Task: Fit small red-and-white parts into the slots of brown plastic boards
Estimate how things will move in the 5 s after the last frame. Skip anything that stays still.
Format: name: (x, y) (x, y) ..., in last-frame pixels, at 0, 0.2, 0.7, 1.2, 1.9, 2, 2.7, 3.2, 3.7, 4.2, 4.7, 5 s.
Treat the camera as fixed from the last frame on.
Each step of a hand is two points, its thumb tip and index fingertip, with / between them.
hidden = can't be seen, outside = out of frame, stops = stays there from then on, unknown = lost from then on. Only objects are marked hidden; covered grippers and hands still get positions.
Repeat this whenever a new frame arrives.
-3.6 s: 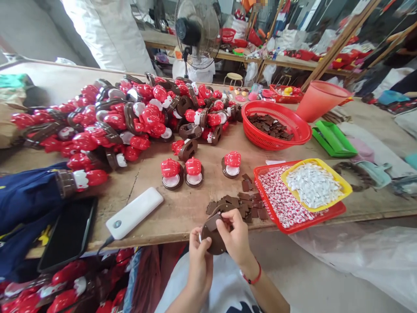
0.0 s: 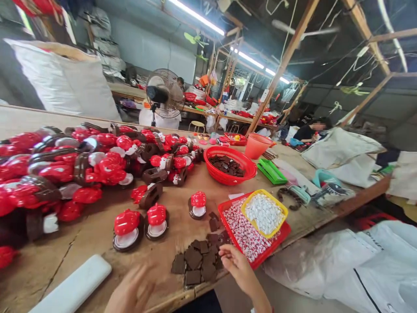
red toy with brown slotted base: (156, 221) (156, 221) (168, 218) (162, 239) (175, 289) (175, 287) (172, 282) (177, 278) (183, 274) (181, 267) (175, 271) (171, 281)
handful of small red-and-white parts: hidden hidden hidden (245, 221) (210, 252) (207, 254) (216, 257) (223, 258) (224, 262) hidden hidden hidden
right hand: (222, 258)/(218, 250) (249, 251)/(245, 248) (240, 231)/(236, 225) (243, 218)/(244, 224) (214, 234)/(211, 248) (211, 237)/(208, 252) (217, 244)/(216, 260) (222, 250)/(224, 264) (222, 252)/(225, 269) (240, 229)/(239, 234) (254, 221)/(253, 221) (258, 223)/(256, 225)

